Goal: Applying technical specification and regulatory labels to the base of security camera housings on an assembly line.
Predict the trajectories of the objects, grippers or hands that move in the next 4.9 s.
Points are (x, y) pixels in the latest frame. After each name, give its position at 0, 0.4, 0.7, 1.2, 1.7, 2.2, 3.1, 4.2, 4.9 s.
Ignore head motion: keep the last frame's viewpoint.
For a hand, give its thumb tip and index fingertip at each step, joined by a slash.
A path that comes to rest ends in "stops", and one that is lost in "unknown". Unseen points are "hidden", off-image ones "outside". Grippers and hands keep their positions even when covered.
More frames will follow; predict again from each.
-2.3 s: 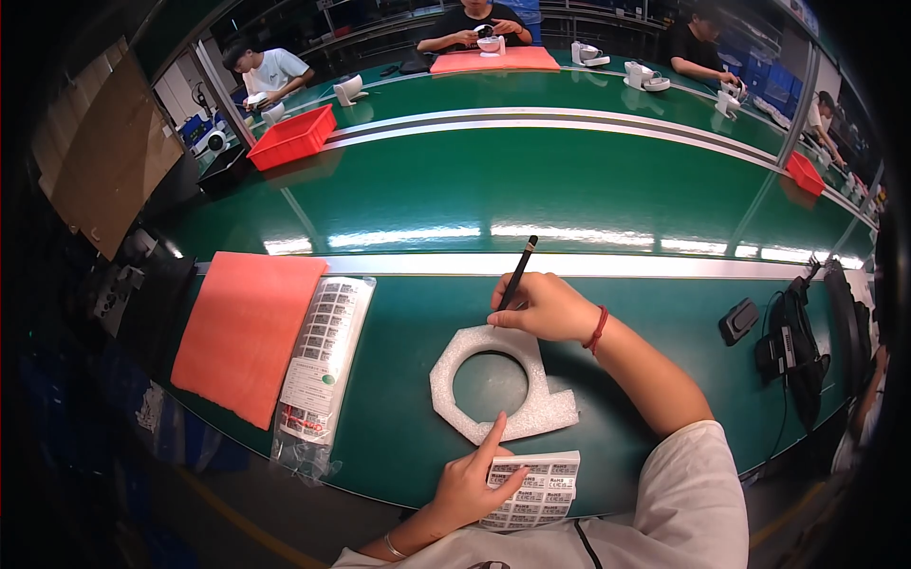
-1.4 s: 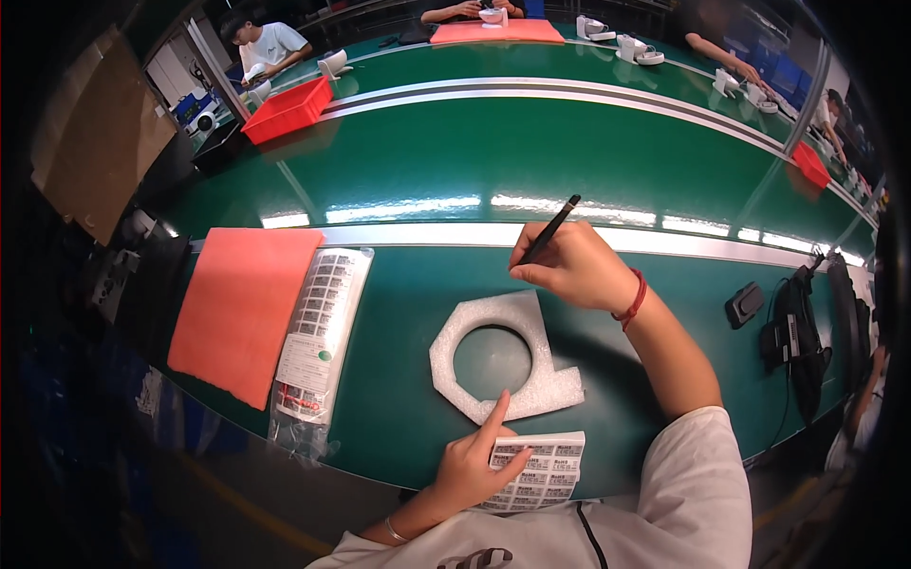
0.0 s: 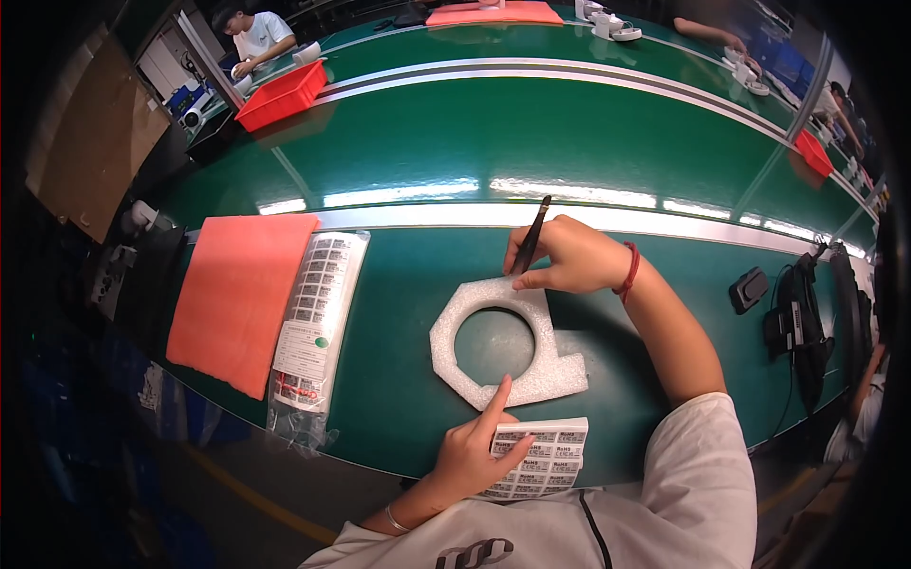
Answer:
black tweezers: (531, 239) (528, 242) (525, 246) (525, 252) (516, 256) (514, 259) (537, 266) (561, 238) (564, 245)
white foam ring holder: (501, 346) (501, 346) (502, 346) (500, 346) (500, 346) (499, 346) (514, 345) (512, 333) (490, 196)
right hand: (516, 286)/(515, 269) (515, 288)/(516, 270) (514, 291)/(515, 272) (513, 294)/(510, 272) (512, 296)/(507, 278) (511, 299)/(508, 280) (553, 238)/(548, 229) (593, 200)/(595, 202) (600, 250)/(609, 247)

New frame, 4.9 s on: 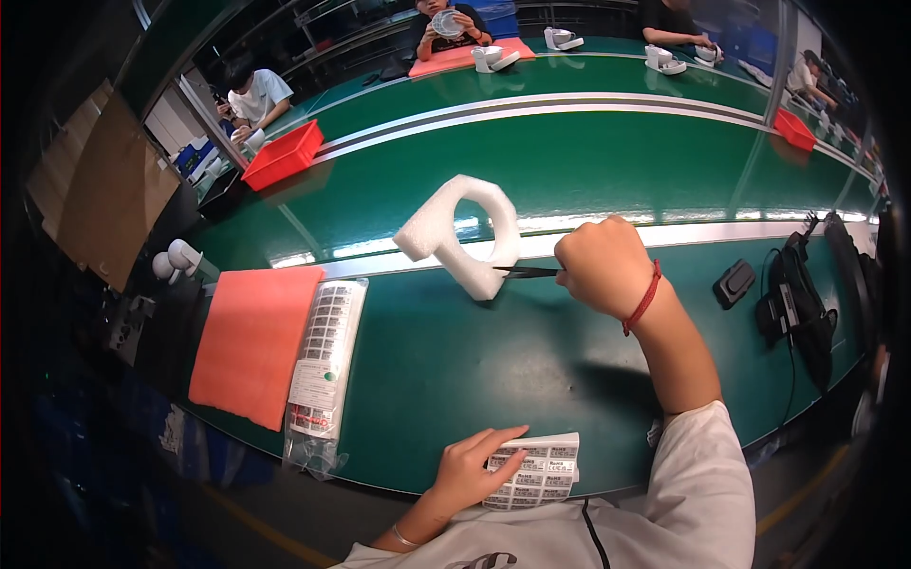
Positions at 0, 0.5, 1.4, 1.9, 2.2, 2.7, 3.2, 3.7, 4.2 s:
black tweezers: (535, 272) (531, 223) (566, 224) (555, 211) (544, 247) (538, 243) (550, 251) (536, 248) (502, 239)
white foam ring holder: (465, 236) (506, 203) (487, 190) (516, 182) (466, 241) (466, 243) (475, 239) (447, 279) (410, 281)
right hand: (570, 271)/(578, 267) (573, 247)/(584, 250) (579, 221)/(589, 225) (580, 216)/(595, 227) (583, 230)/(585, 236) (570, 222)/(574, 229) (579, 240)/(583, 237) (572, 242)/(577, 243) (539, 240)/(539, 235)

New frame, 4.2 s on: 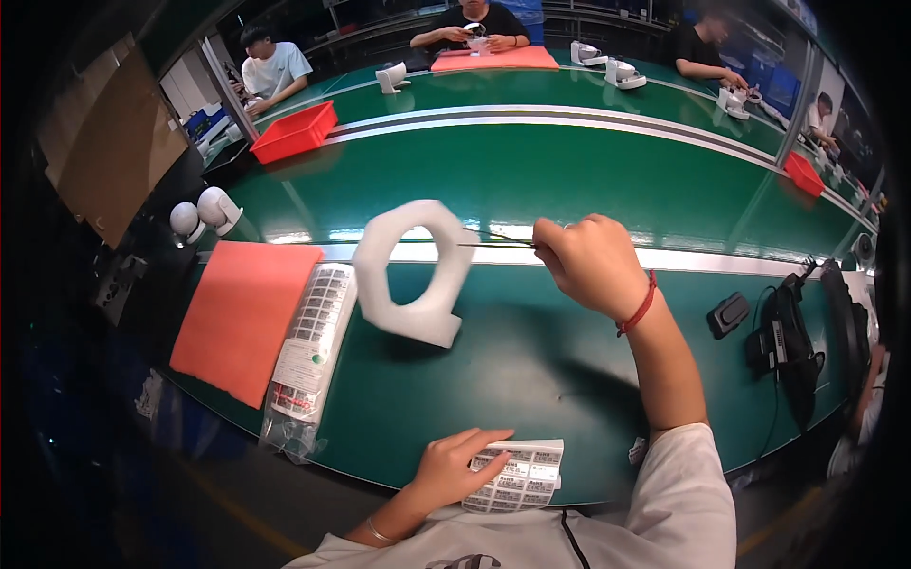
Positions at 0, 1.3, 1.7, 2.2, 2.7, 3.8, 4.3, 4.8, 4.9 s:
black tweezers: (510, 242) (499, 230) (516, 287) (490, 248) (501, 259) (483, 359) (487, 374) (502, 352) (545, 303)
white foam ring holder: (413, 272) (427, 296) (466, 321) (473, 255) (457, 236) (491, 353) (532, 360) (516, 364) (519, 362)
sheet of RoHS labels: (515, 475) (514, 475) (516, 475) (513, 475) (513, 475) (480, 455) (511, 474) (505, 468) (493, 468)
left hand: (507, 453)/(510, 430) (510, 455)/(510, 433) (510, 455)/(510, 433) (506, 457)/(507, 434) (508, 454)/(508, 432) (460, 442)/(433, 406) (504, 450)/(508, 413) (489, 438)/(488, 398) (484, 436)/(480, 396)
right hand: (546, 247)/(547, 242) (539, 223)/(552, 226) (520, 268)/(518, 261) (526, 255)/(509, 241) (533, 273)/(544, 271) (504, 345)/(543, 344) (472, 388)/(495, 375) (477, 368)/(492, 368) (505, 346)/(517, 357)

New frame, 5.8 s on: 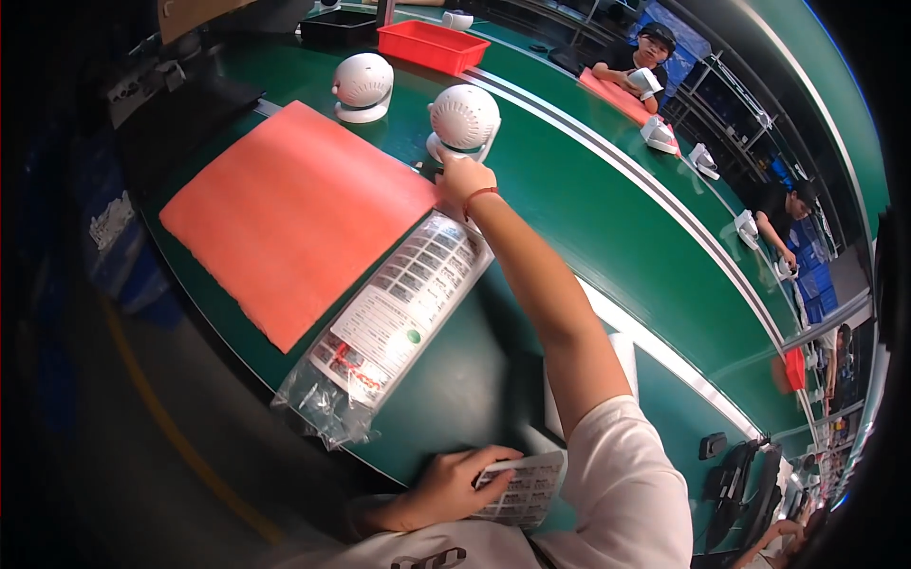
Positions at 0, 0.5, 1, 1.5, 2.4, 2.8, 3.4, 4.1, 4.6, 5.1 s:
black tweezers: (427, 166) (449, 176) (490, 205) (494, 187) (652, 440) (670, 389) (684, 388) (649, 513) (657, 506) (648, 493)
white foam ring holder: (587, 384) (587, 384) (587, 384) (587, 384) (587, 384) (605, 362) (615, 364) stops
sheet of RoHS labels: (521, 488) (518, 491) (513, 492) (512, 491) (521, 496) (532, 497) (556, 493) (595, 478) (588, 492) (584, 485)
white security camera housing: (464, 124) (502, 136) (524, 154) (549, 159) (643, 430) (666, 396) (665, 378) stops
left hand: (513, 474)/(517, 452) (502, 482)/(508, 463) (494, 481)/(501, 463) (499, 475)/(503, 457) (516, 477)/(520, 455) (530, 478)/(539, 453) (564, 468)/(574, 424) (579, 471)/(595, 456) (582, 459)/(565, 459) (581, 466)/(569, 448)
right hand: (438, 173)/(438, 152) (451, 183)/(466, 171) (488, 210)/(494, 189) (511, 187)/(517, 188) (623, 440)/(633, 424) (647, 391)/(656, 376) (665, 381)/(669, 375) (614, 481)/(637, 470) (610, 498)/(629, 469) (618, 478)/(619, 472)

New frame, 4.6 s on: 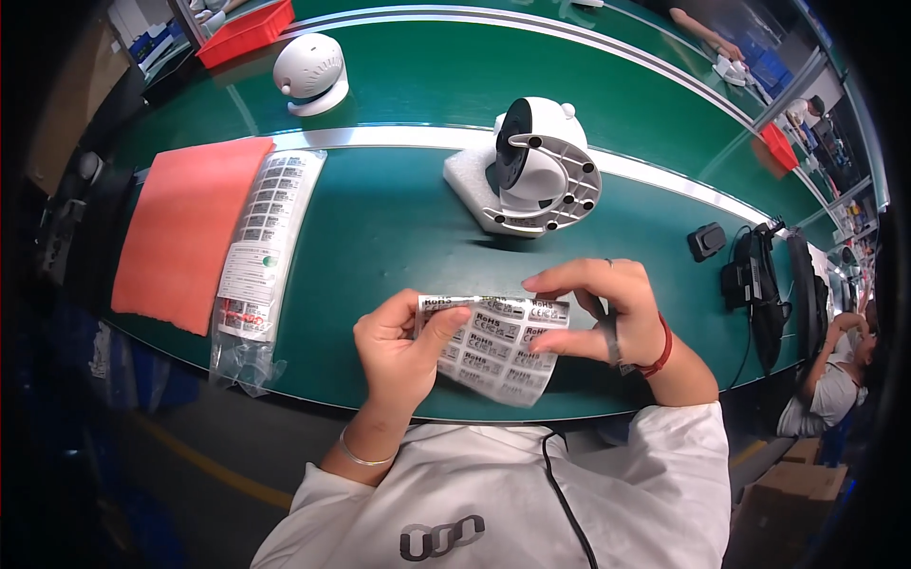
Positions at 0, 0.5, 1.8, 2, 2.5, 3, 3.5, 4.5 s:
black tweezers: (612, 339) (599, 323) (636, 301) (637, 308) (621, 311) (625, 308) (625, 323) (620, 131)
sheet of RoHS labels: (494, 346) (490, 339) (510, 310) (515, 306) (508, 312) (507, 288) (514, 303) (486, 366)
white security camera housing: (544, 165) (544, 165) (544, 165) (544, 165) (544, 165) (544, 165) (544, 165) (655, 90)
left hand: (462, 305)/(449, 314) (459, 314)/(447, 298) (490, 290)/(491, 266) (491, 292)/(493, 266) (497, 289)/(487, 238) (495, 298)/(495, 249) (498, 310)/(494, 298) (463, 353)/(454, 346)
right hand: (531, 346)/(534, 296) (538, 315)/(540, 307) (578, 307)/(585, 274) (574, 314)/(585, 281) (568, 315)/(581, 287) (569, 309)/(567, 277) (574, 318)/(566, 297) (631, 126)/(633, 125)

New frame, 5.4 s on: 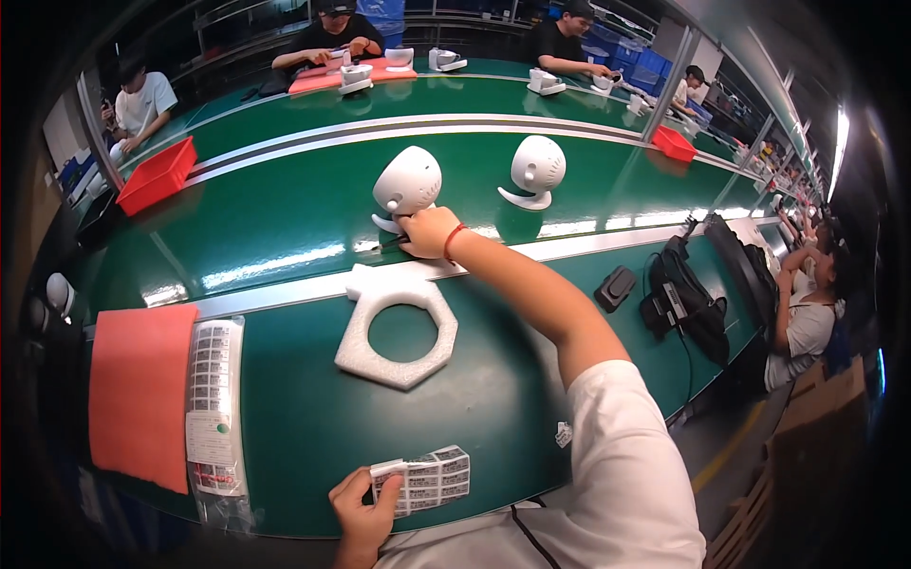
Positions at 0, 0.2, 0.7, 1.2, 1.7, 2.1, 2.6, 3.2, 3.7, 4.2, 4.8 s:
black tweezers: (396, 240) (407, 228) (473, 267) (441, 307) (452, 481) (462, 476) (522, 359) (463, 436) (479, 430) (449, 408) (453, 421)
sheet of RoHS labels: (423, 481) (420, 480) (436, 480) (437, 478) (415, 467) (420, 469) (402, 445) (404, 434) (400, 415) (407, 443) (418, 470)
white security camera housing: (407, 188) (431, 176) (427, 227) (399, 324) (403, 315) stops
left hand: (396, 476)/(388, 470) (392, 473)/(384, 467) (408, 480)/(400, 475) (410, 477)/(402, 472) (400, 464)/(394, 454) (401, 458)/(393, 452) (369, 420)/(367, 409) (406, 434)/(387, 422) (400, 429)/(379, 417) (396, 462)/(394, 453) (405, 488)/(401, 478)
right hand: (404, 244)/(405, 228) (416, 231)/(423, 214) (471, 274)/(468, 257) (419, 343)/(431, 311) (424, 477)/(425, 446) (443, 462)/(436, 438) (502, 377)/(500, 346) (439, 451)/(420, 427) (450, 439)/(428, 430) (471, 420)/(443, 421) (437, 406)/(418, 393)

